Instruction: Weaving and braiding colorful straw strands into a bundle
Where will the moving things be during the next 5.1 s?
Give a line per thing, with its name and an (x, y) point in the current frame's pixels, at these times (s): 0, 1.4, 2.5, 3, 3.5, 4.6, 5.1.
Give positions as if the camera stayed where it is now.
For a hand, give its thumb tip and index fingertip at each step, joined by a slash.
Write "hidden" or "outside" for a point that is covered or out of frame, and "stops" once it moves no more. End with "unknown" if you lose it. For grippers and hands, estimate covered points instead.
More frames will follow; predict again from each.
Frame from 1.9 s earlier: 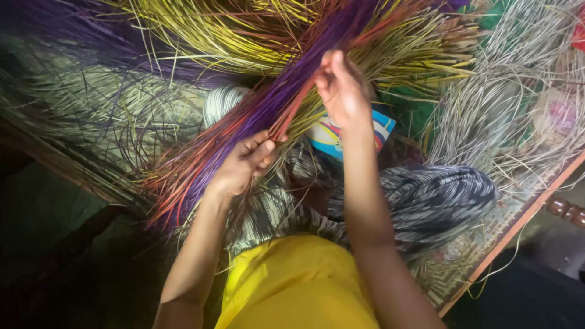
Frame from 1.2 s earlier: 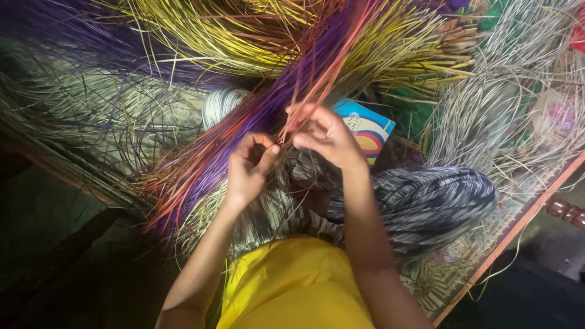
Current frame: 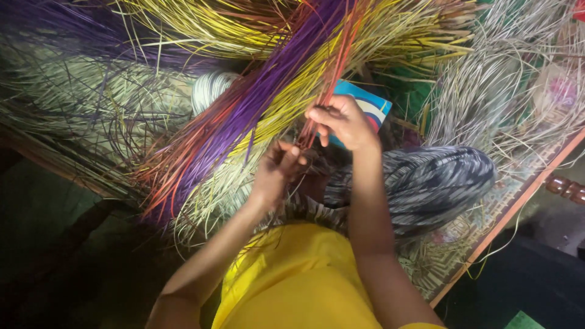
small bunch of orange straw strands: (306, 140) (312, 124) (321, 108) (332, 135) (328, 123) (319, 125) (321, 128)
left hand: (298, 148)/(297, 153) (307, 135)/(306, 130) (318, 117)/(318, 113) (325, 140)/(326, 141) (319, 130)/(322, 128) (312, 133)/(315, 132) (315, 139)/(320, 140)
right hand: (310, 114)/(308, 109) (340, 92)/(344, 77) (326, 127)/(334, 101) (338, 115)/(338, 112) (334, 107)/(337, 97) (335, 93)/(335, 89) (347, 80)/(344, 77)

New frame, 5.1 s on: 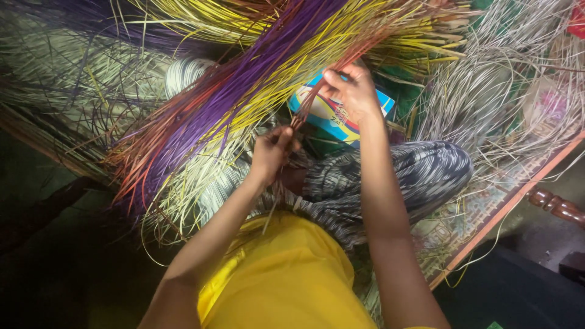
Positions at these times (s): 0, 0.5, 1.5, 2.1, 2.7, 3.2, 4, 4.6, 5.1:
small bunch of orange straw strands: (298, 121) (261, 136) (215, 95) (203, 84) (210, 84) (222, 83) (207, 82) stops
left hand: (291, 130)/(296, 132) (224, 180)/(231, 149) (223, 113)/(207, 87) (196, 80)/(183, 51) (237, 102)/(187, 59) (256, 119)/(214, 58) (229, 92)/(187, 56) (227, 91)/(188, 57) (236, 100)/(183, 50)
right hand: (327, 73)/(325, 70) (291, 83)/(291, 80) (271, 88)/(265, 84) (274, 92)/(272, 88) (249, 62)/(253, 57) (268, 93)/(273, 87) (271, 96)/(272, 87) (283, 57)/(289, 59) (258, 99)/(254, 96)

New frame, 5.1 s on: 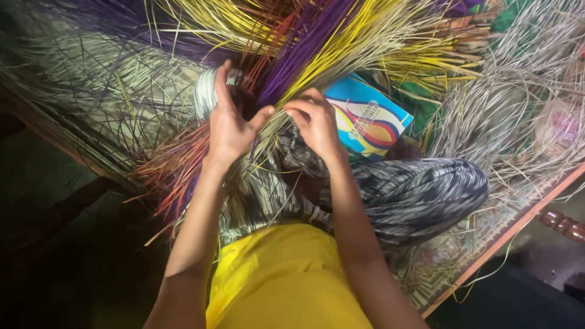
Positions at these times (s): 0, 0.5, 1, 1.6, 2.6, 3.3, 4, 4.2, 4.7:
small bunch of orange straw strands: (247, 95) (245, 113) (243, 108) (247, 114) (249, 114) (243, 105) stops
single yellow straw strand: hidden hidden hidden (286, 104) (283, 112) (281, 139) (306, 136) (306, 137) (259, 114)
left hand: (270, 112)/(226, 63) (242, 119)/(237, 106) (240, 114)/(234, 104) (247, 121)/(241, 108) (248, 120)/(242, 107) (274, 132)/(272, 119) (264, 285)/(252, 282) (224, 289)/(238, 276) (244, 123)/(246, 109)
right hand: (288, 110)/(284, 108) (299, 105)/(296, 101) (304, 99)/(298, 91) (292, 105)/(286, 100) (289, 114)/(285, 109) (293, 136)/(289, 139) (315, 101)/(308, 100) (314, 98)/(309, 95) (274, 113)/(269, 112)

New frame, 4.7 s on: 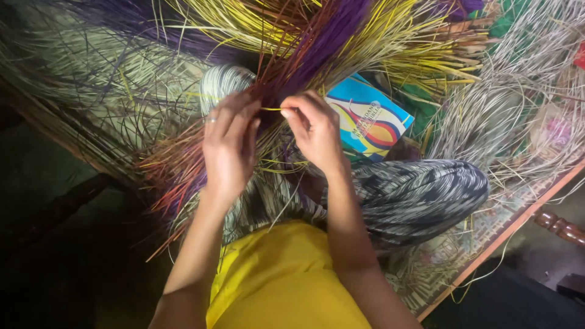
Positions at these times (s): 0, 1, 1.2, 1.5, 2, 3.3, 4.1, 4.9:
small bunch of orange straw strands: (260, 93) (261, 114) (262, 114) (265, 116) (261, 115) (266, 102) stops
single yellow straw strand: (271, 110) (272, 117) (276, 117) (281, 120) (263, 121) (267, 106) (272, 109) (270, 111)
left hand: (257, 117)/(259, 104) (259, 110)/(267, 109) (261, 119)/(265, 115) (260, 118)/(264, 119) (257, 119)/(264, 116) (259, 108)/(263, 104) (258, 107)/(259, 113) (262, 111)/(260, 108)
right hand: (285, 109)/(281, 108) (283, 121)/(279, 114) (295, 118)/(292, 120) (310, 122)/(308, 116) (264, 125)/(262, 120) (282, 105)/(271, 102) (279, 111)/(275, 105) (276, 112)/(272, 107)

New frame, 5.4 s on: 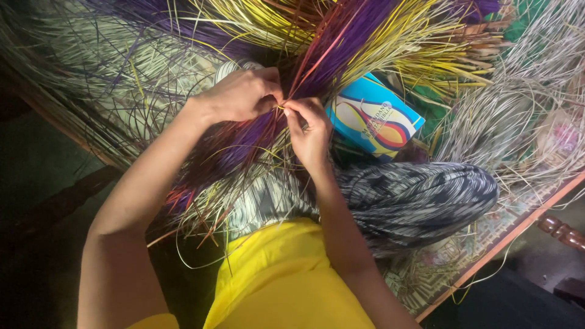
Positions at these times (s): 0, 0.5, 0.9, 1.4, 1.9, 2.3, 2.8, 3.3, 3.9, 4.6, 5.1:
left hand: (277, 106)/(280, 105) (277, 103)/(279, 102) (274, 99)/(278, 104) (271, 103)/(276, 103) (268, 105)/(275, 105) (265, 104)/(273, 104) (270, 108)/(274, 106) (272, 109)/(274, 107) (272, 112)/(273, 107) (272, 111)/(273, 106) (276, 109)/(276, 107)
right hand: (288, 109)/(283, 104) (280, 112)/(283, 102) (278, 112)/(282, 104) (273, 109)/(278, 105) (276, 107)/(277, 106) (280, 120)/(269, 115) (287, 112)/(286, 112) (276, 113)/(278, 111) (284, 109)/(285, 103) (289, 112)/(284, 109) (282, 117)/(277, 111)

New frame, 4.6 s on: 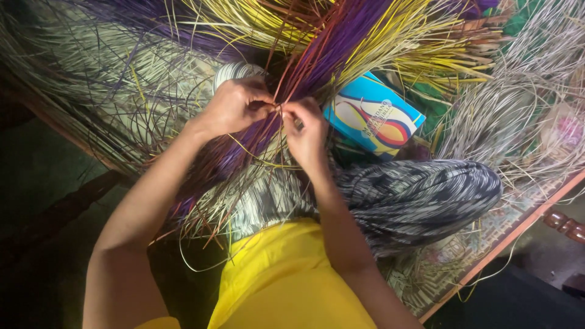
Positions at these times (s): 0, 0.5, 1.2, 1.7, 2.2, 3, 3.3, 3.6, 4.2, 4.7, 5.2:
small bunch of orange straw strands: (278, 106) (276, 107) (275, 106) (276, 106) (271, 102) (270, 103) (269, 103) (267, 103) stops
single yellow straw strand: (279, 110) (276, 111) (276, 110) (278, 109) (274, 108) (276, 107) (275, 107) (270, 107) stops
right hand: (287, 113)/(282, 110) (281, 118)/(275, 113) (278, 110)/(276, 107) (282, 115)/(285, 104) (284, 113)/(271, 115) (281, 108)/(280, 106) (284, 107)/(281, 105) (265, 117)/(270, 107) (270, 116)/(268, 104) (266, 123)/(259, 120) (276, 115)/(273, 121)

